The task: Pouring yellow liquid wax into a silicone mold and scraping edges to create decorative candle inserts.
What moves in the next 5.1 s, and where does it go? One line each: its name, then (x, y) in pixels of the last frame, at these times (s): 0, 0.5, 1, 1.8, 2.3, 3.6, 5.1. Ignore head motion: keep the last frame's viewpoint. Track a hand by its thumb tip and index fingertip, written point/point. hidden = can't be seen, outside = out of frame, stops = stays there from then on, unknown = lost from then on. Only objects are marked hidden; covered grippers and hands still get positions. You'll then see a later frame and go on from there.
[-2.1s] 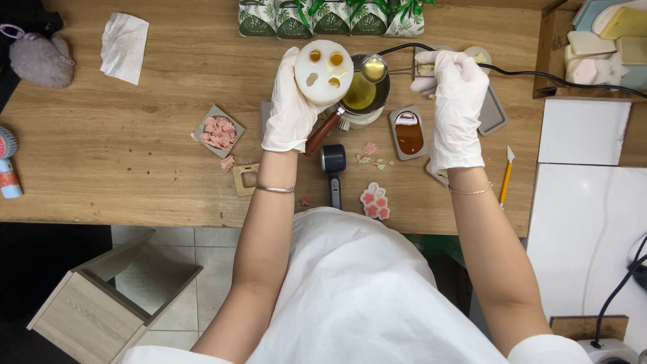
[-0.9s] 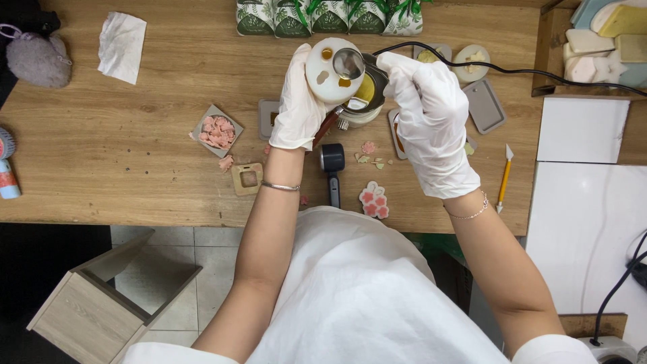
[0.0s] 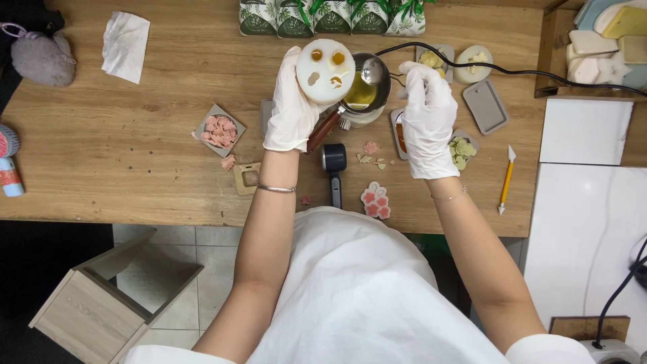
metal spoon with wire handle: (385, 74) (373, 84) (387, 72) (358, 74) (355, 76) (375, 85) (356, 68)
right hand: (414, 73)/(406, 69) (404, 74)/(393, 77) (441, 60)/(422, 65) (399, 74)/(388, 65) (381, 104)/(375, 81) (412, 68)/(398, 73) (391, 70)/(384, 60)

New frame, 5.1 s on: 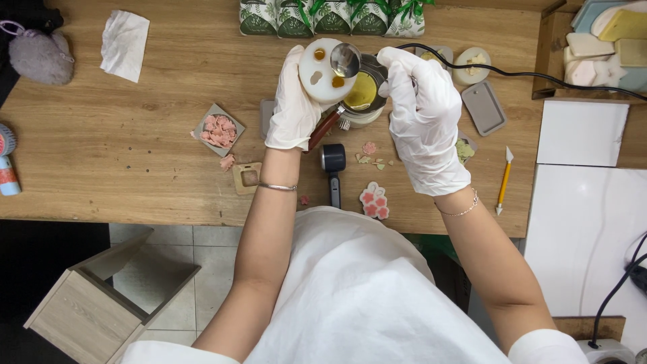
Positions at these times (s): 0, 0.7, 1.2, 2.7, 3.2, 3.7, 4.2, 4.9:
round white silicone mold: (328, 71) (329, 70) (327, 69) (335, 77) (337, 77) (338, 79) (337, 78) (334, 75)
metal spoon with wire handle: (359, 64) (390, 76) (370, 98) stops
yellow-handled scraper: (503, 181) (503, 181) (503, 181) (383, 101) (377, 105) (382, 103) (384, 102) (390, 96)
left hand: (296, 50)/(322, 46) (296, 50)/(320, 47) (295, 46)/(321, 44) (305, 52)/(333, 52) (307, 54)/(335, 52) (308, 54)/(338, 55) (307, 55)/(335, 54) (304, 54)/(325, 50)
right hand: (394, 67)/(387, 56) (427, 69)/(415, 68) (400, 98)/(397, 94) (395, 118)/(399, 95) (384, 122)/(387, 103) (389, 119)/(392, 101) (391, 117)/(395, 100) (395, 107)/(400, 98)

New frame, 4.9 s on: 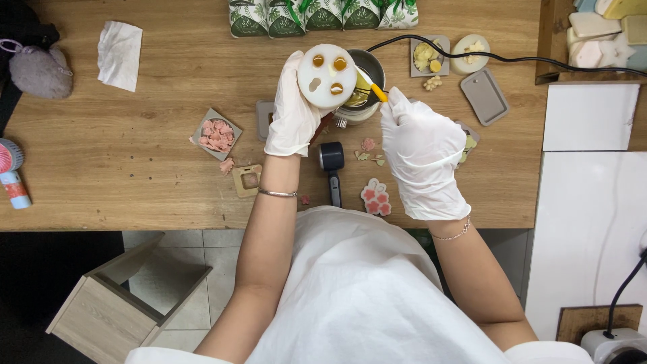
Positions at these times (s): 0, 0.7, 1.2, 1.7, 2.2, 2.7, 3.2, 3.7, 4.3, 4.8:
round white silicone mold: (327, 75) (325, 74) (324, 76) (322, 78) (318, 77) (324, 79) (324, 80) (323, 83) (325, 83) (339, 80)
yellow-handled scraper: (380, 94) (379, 99) (378, 102) (374, 112) (383, 103) (382, 100) (377, 107) (382, 127) (398, 126) (395, 99)
left hand: (294, 57)/(316, 50) (293, 53)/(320, 49) (295, 56)/(316, 50) (294, 57)/(315, 53) (290, 57)/(313, 53) (297, 56)/(321, 54) (299, 57)/(321, 54) (297, 58)/(323, 59) (297, 60)/(322, 58) (310, 59)/(335, 57)
right hand: (387, 105)/(391, 95) (388, 108)/(390, 101) (380, 111)/(375, 105) (374, 121)/(378, 131) (386, 115)/(383, 105) (384, 109)/(382, 100) (376, 114)/(378, 121) (384, 129)/(388, 141) (407, 134)/(406, 141) (400, 118)/(398, 107)

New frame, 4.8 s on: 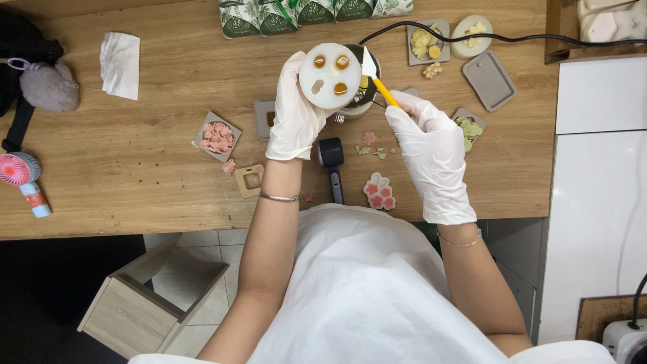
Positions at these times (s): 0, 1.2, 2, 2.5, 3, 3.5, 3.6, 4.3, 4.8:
round white silicone mold: (330, 75) (342, 81) (340, 82) (339, 81) (341, 83) (338, 81) (338, 81) stops
yellow-handled scraper: (384, 92) (369, 100) (374, 107) (373, 104) (373, 100) (373, 105) (374, 105) (372, 99) (370, 95)
left hand: (298, 56)/(324, 51) (310, 62)/(343, 55) (308, 64)/(342, 56) (307, 63)/(340, 56) (310, 63)/(344, 57) (306, 63)/(332, 56) (306, 62)/(335, 55) (308, 63)/(336, 58) (309, 65)/(334, 60)
right hand: (392, 111)/(391, 99) (379, 122)/(378, 94) (384, 124)/(382, 102) (384, 121)/(381, 100) (384, 118)/(382, 96) (386, 124)/(383, 100) (386, 123)/(383, 99) (385, 121)/(381, 96) (382, 115)/(380, 87)

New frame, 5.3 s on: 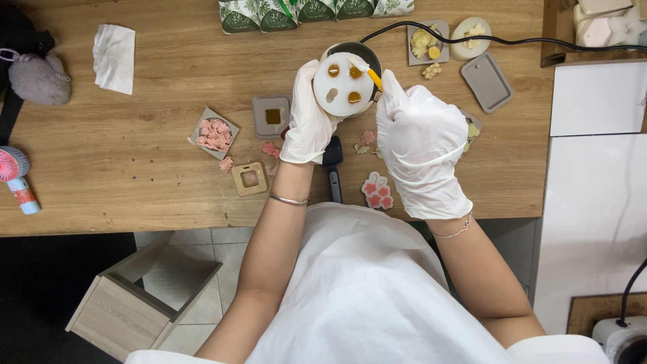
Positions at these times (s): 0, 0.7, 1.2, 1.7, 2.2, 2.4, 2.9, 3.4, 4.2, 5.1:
round white silicone mold: (344, 84) (335, 87) (326, 85) (328, 84) (334, 88) (336, 88) (337, 89) (338, 87) (332, 87) (332, 84)
yellow-handled scraper: (376, 80) (390, 68) (399, 77) (408, 63) (381, 79) (383, 77) (383, 79) (386, 75) (407, 92) (558, 147)
left hand: (312, 65)/(341, 57) (300, 67)/(327, 68) (293, 65)/(323, 60) (295, 65)/(318, 64) (303, 67)/(327, 65) (304, 68)/(328, 66) (305, 68)/(330, 65) (305, 67)/(327, 65) (299, 65)/(324, 62) (300, 65)/(320, 64)
right hand: (385, 99)/(387, 73) (403, 82)/(404, 66) (412, 87)/(407, 67) (422, 78)/(423, 56) (399, 91)/(397, 67) (401, 87)/(400, 66) (400, 90)/(399, 69) (401, 87)/(402, 67) (420, 89)/(427, 92) (546, 154)/(557, 151)

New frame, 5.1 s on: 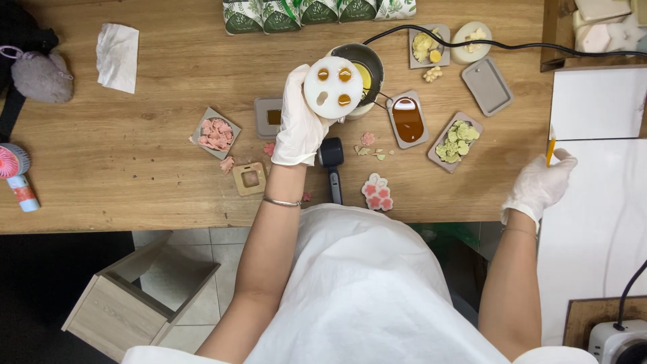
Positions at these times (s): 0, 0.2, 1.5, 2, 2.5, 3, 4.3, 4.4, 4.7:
round white silicone mold: (333, 87) (333, 90) (345, 81) (344, 73) (346, 75) (339, 78) (292, 77) stops
metal spoon with wire handle: (375, 97) (375, 97) (375, 97) (375, 97) (375, 97) (375, 97) (353, 64) (354, 63) (343, 73)
yellow-handled scraper: (550, 153) (539, 160) (515, 155) stops
small metal pot with wooden handle: (358, 73) (358, 73) (358, 73) hidden hidden hidden (343, 72) stops
left hand: (301, 67)/(320, 67) (300, 70)/(323, 66) (307, 70)/(334, 59) (307, 67)/(338, 52) (308, 72)/(341, 56) (296, 60)/(337, 48) (255, 67)/(281, 51) (256, 67)/(279, 50) (251, 69)/(276, 53)
right hand: (539, 159)/(549, 156) (520, 166)/(531, 160) (384, 99)/(377, 81) (388, 80)/(381, 63) (382, 60)/(374, 56) (377, 62)/(368, 54) (370, 67)/(367, 42) (369, 66)/(363, 42) (344, 77)/(340, 62)

